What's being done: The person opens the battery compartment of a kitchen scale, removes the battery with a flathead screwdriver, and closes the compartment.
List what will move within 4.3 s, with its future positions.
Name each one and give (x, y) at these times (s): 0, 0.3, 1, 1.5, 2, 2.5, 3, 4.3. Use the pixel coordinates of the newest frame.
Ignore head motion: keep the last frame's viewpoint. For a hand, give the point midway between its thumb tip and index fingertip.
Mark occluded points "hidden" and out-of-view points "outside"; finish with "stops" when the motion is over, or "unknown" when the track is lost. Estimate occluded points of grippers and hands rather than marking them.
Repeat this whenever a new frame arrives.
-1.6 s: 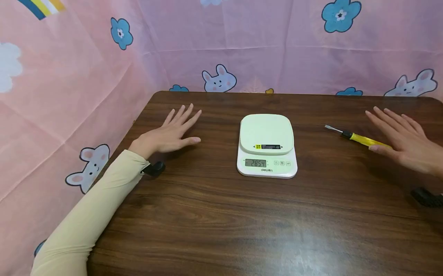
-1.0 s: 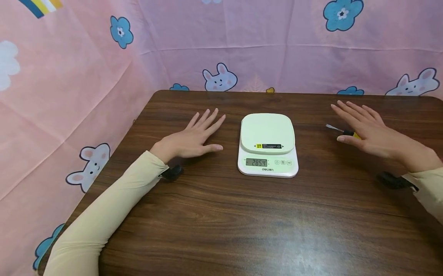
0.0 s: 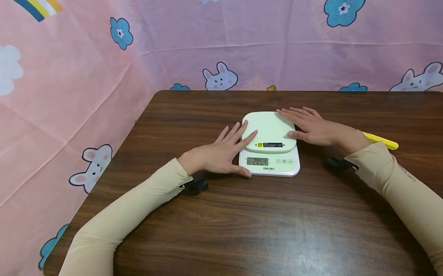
right hand: (274, 123) (275, 123) (277, 124) (282, 127) (276, 123) (278, 124) (278, 124) (281, 128)

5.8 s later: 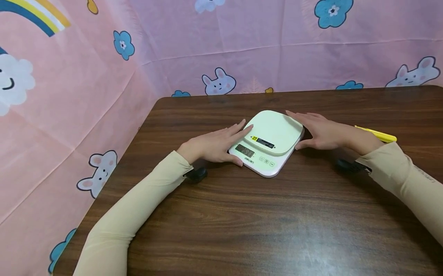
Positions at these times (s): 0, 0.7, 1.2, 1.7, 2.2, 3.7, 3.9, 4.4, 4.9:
left hand: (242, 144) (238, 139) (252, 150) (251, 147) (247, 144) (249, 147) (247, 145) (243, 140) (246, 140)
right hand: (282, 129) (283, 134) (278, 132) (280, 133) (287, 138) (283, 136) (283, 139) (285, 140) (281, 137)

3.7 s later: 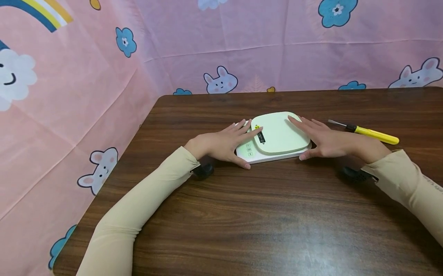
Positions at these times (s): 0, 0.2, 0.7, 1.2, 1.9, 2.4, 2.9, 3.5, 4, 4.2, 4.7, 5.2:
white kitchen scale: (273, 138) (272, 137) (271, 136) (271, 136) (270, 136) (269, 134) (273, 122) (274, 113) (275, 114) (275, 113) (274, 115) (273, 117)
left hand: (250, 146) (248, 144) (245, 139) (247, 139) (246, 138) (245, 135) (244, 118) (237, 107) (238, 102) (240, 106) (241, 113) (243, 117)
right hand: (285, 136) (285, 138) (287, 140) (283, 136) (282, 140) (285, 136) (289, 121) (292, 110) (293, 106) (297, 103) (297, 100) (292, 113)

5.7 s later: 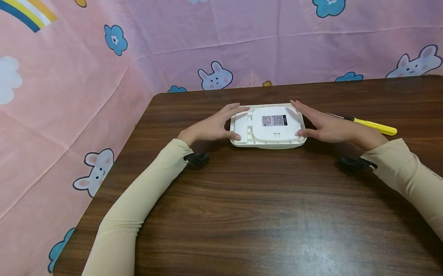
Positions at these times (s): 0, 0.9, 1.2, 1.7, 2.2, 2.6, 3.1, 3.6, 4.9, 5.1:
white battery cover: (276, 133) (274, 133) (274, 133) (275, 133) (275, 133) (275, 132) (275, 133) (274, 133) (275, 125) (275, 123)
right hand: (285, 116) (263, 127) (263, 128) (264, 129) (265, 129) (264, 129) (264, 129) (265, 129) (269, 120) (273, 118)

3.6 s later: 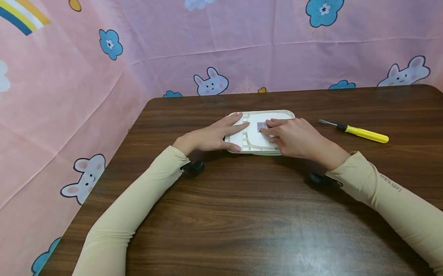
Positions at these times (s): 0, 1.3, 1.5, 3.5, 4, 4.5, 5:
white battery cover: (269, 139) (269, 130) (270, 129) (304, 126) stops
yellow flathead screwdriver: (354, 130) (354, 130) (354, 130) hidden (317, 123) (311, 120) (302, 117)
right hand: (260, 135) (264, 126) (268, 124) unknown

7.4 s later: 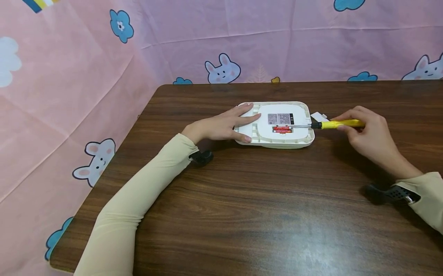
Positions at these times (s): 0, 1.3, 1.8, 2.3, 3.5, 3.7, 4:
yellow flathead screwdriver: (330, 125) (331, 122) (328, 123) (327, 121) (322, 115) (314, 111) (296, 108)
right hand: (328, 123) (333, 120) (331, 121) (331, 120) (325, 114) (315, 109) (299, 106)

